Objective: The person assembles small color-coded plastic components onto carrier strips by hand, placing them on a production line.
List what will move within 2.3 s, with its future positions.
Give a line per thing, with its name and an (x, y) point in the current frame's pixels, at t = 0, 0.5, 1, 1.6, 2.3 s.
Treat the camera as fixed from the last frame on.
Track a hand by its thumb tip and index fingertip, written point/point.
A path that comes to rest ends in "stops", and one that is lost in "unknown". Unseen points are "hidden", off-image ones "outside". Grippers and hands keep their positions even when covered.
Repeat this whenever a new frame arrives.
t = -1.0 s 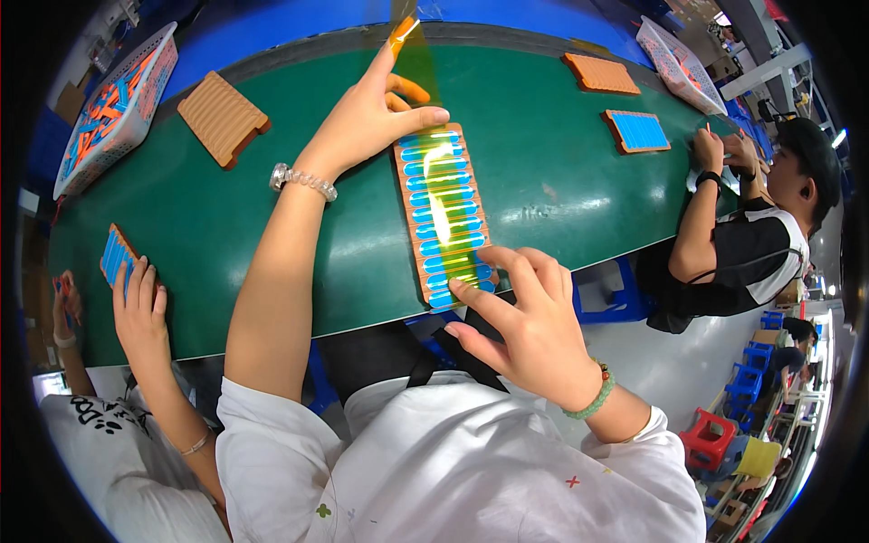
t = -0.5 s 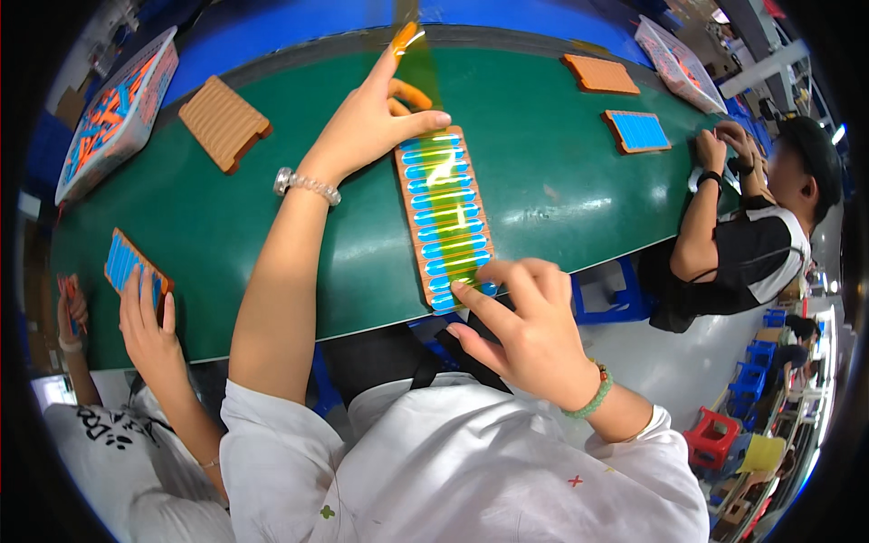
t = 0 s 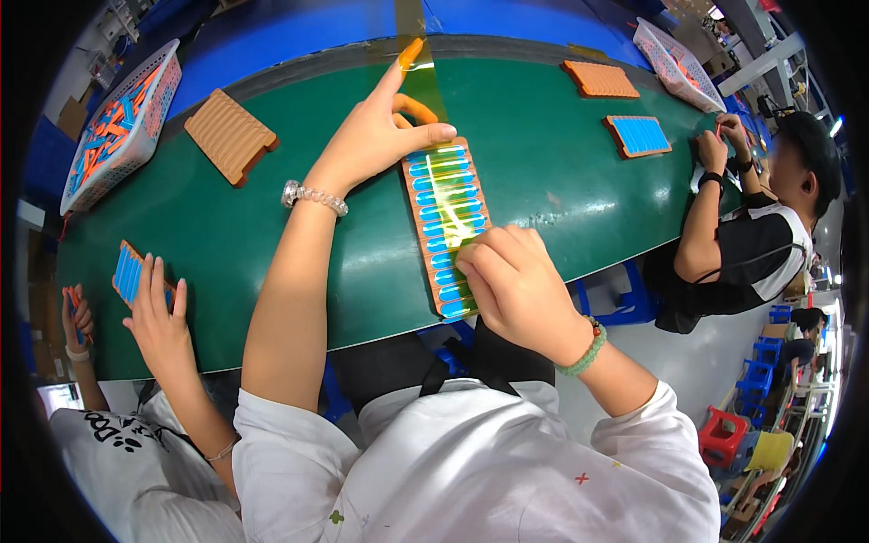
brown grooved tray: (451, 228) (451, 228) (451, 228) (469, 227) (244, 166)
row of blue plastic pieces: (449, 228) (449, 228) (449, 228) (440, 220) (326, 238)
translucent yellow tape strip: (432, 125) (434, 126) (429, 122) (401, 95) (361, 83)
left hand: (450, 134)/(412, 55) (451, 109)/(428, 72) (440, 132)/(413, 90) (399, 47)/(418, 22) (320, 21)/outside
right hand: (468, 272)/(469, 263) (452, 191)/(453, 187) (461, 148)/(461, 148) (473, 189)/(466, 153) (268, 165)/(273, 132)

